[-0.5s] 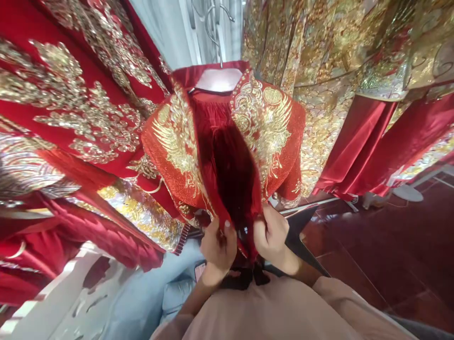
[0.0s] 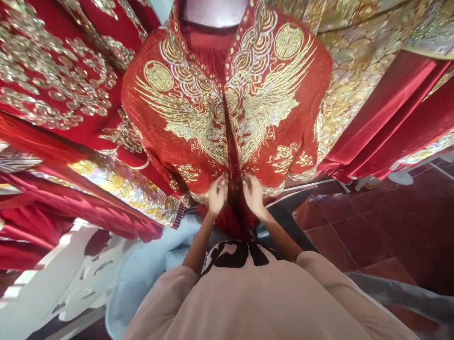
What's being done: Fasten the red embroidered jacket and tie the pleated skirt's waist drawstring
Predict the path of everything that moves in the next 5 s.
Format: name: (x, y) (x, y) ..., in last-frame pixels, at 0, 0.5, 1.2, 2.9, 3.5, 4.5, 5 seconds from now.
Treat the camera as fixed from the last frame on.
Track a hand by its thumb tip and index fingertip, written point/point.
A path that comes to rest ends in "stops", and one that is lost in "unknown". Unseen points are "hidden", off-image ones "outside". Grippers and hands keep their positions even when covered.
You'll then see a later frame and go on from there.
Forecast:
red jacket with gold embroidery: (228, 118) (222, 124) (225, 138) (228, 131) (232, 122) (227, 119) (221, 116)
right hand: (246, 184)/(245, 178) (256, 195)/(261, 195) (248, 199)/(252, 203) (237, 202)/(238, 202) (236, 199)/(238, 203) (218, 150)/(195, 126) (324, 51)/(312, 20)

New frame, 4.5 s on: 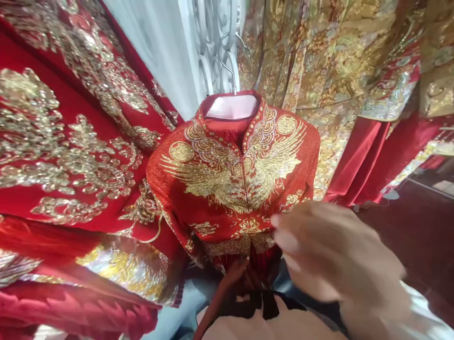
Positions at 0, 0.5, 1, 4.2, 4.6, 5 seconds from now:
red jacket with gold embroidery: (240, 176) (245, 183) (242, 189) hidden hidden (320, 251)
red pleated skirt: (252, 266) (252, 266) (252, 266) hidden (236, 200) (239, 197)
right hand: (284, 246)/(279, 241) (346, 161)/(327, 139) (300, 120)/(295, 134) unknown

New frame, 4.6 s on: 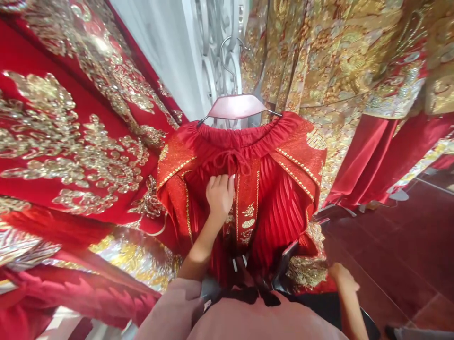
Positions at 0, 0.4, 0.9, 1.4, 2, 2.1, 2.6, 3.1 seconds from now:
left hand: (234, 180)/(230, 184) (232, 234)/(229, 241) (232, 182)/(237, 177) (239, 195)/(230, 196) (235, 189)/(237, 190) stops

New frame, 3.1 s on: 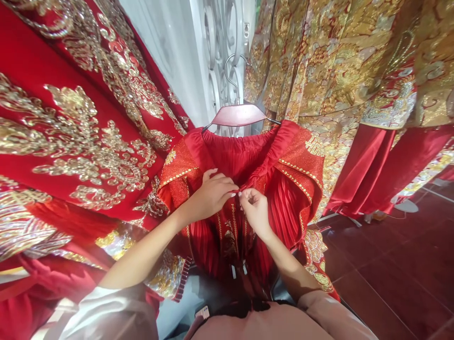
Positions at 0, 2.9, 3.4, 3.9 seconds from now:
red pleated skirt: (240, 203) (227, 238) (226, 236) (236, 239)
pink and black clothes hanger: (238, 115) (238, 115) (223, 111) (236, 114)
left hand: (235, 191)/(238, 195) (174, 199)/(173, 198) (168, 185)/(166, 187) (172, 174)/(169, 181)
right hand: (240, 193)/(241, 201) (253, 145)/(247, 160) (269, 152)/(277, 163) (310, 136)/(310, 156)

